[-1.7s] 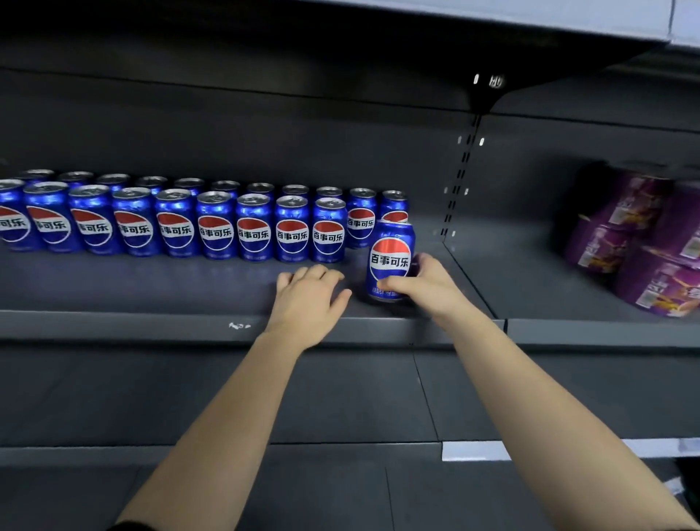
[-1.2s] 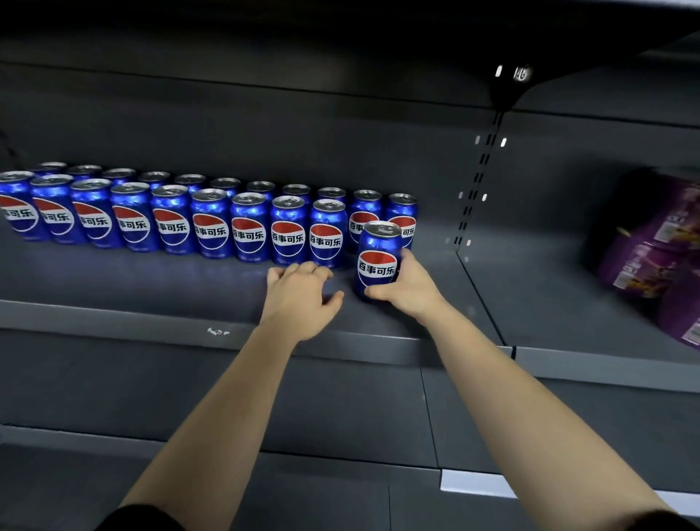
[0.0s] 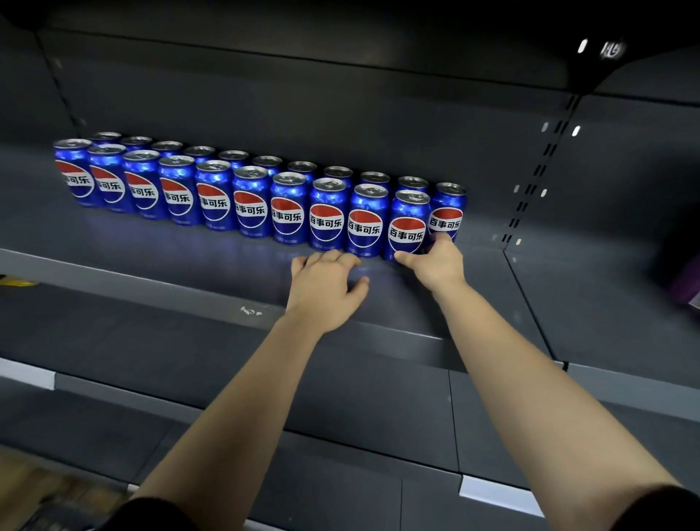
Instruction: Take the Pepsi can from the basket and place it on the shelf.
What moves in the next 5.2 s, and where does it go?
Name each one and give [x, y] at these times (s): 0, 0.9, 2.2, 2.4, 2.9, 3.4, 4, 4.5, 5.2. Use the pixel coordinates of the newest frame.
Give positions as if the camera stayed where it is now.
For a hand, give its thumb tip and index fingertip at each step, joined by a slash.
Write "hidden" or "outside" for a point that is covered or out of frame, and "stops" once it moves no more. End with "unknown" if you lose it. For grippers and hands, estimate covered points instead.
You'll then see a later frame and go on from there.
left hand: [364, 274]/[356, 257] [122, 374]/[145, 337] outside outside outside outside outside outside outside
right hand: [397, 254]/[426, 238] [226, 373]/[243, 353] outside outside outside outside outside outside outside

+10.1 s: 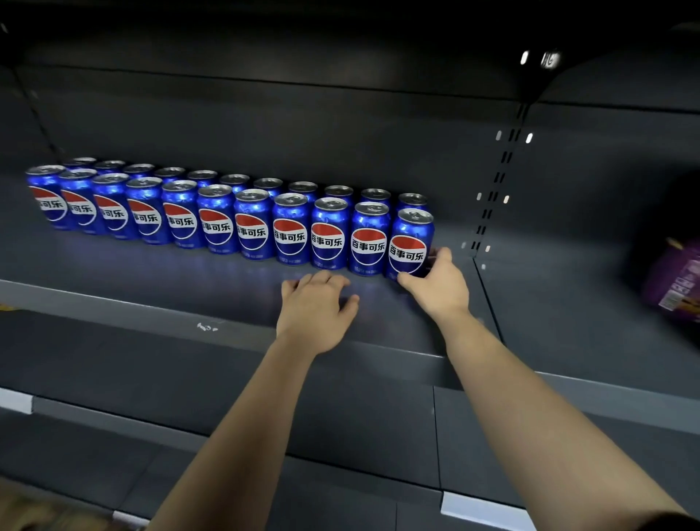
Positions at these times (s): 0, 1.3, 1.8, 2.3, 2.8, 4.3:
left hand: [354, 292]/[346, 276] [112, 444]/[135, 403] outside outside outside outside
right hand: [398, 276]/[426, 259] [210, 450]/[227, 411] outside outside outside outside

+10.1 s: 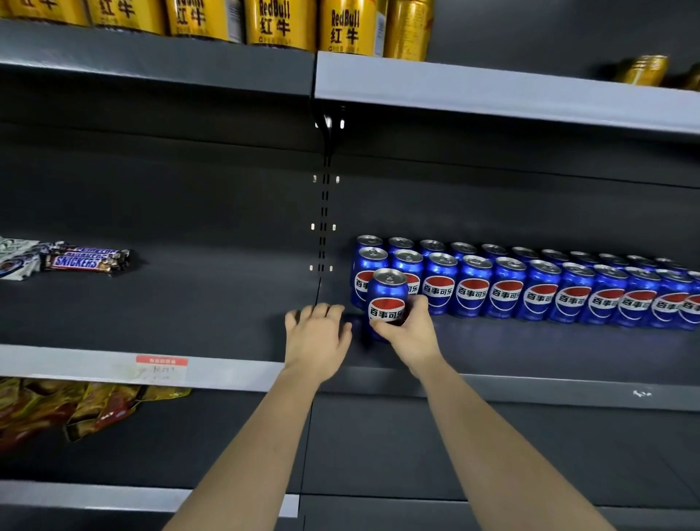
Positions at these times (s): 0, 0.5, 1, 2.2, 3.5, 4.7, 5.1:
left hand: [347, 321]/[341, 306] [349, 318]/[341, 301] [348, 320]/[340, 304] [250, 463]/[248, 422] outside outside outside
right hand: [371, 322]/[398, 300] [368, 315]/[392, 293] [374, 323]/[390, 302] [335, 471]/[356, 438] outside outside outside

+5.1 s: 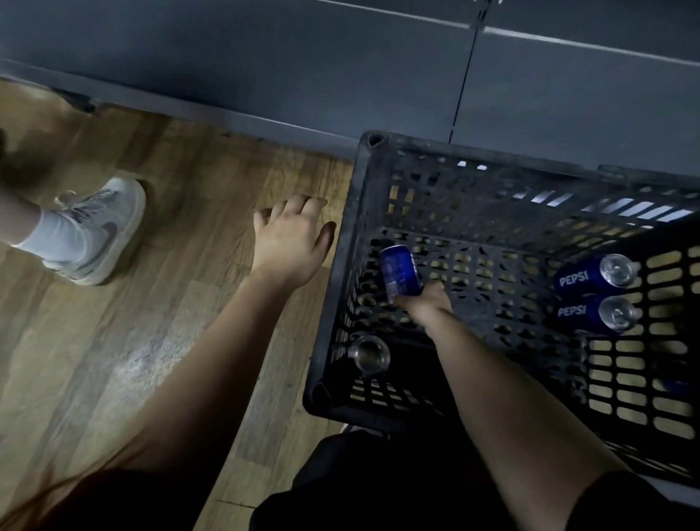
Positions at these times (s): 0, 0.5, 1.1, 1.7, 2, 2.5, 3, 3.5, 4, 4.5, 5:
blue Pepsi can: [399, 274] [415, 280] hidden hidden hidden hidden hidden hidden hidden hidden hidden

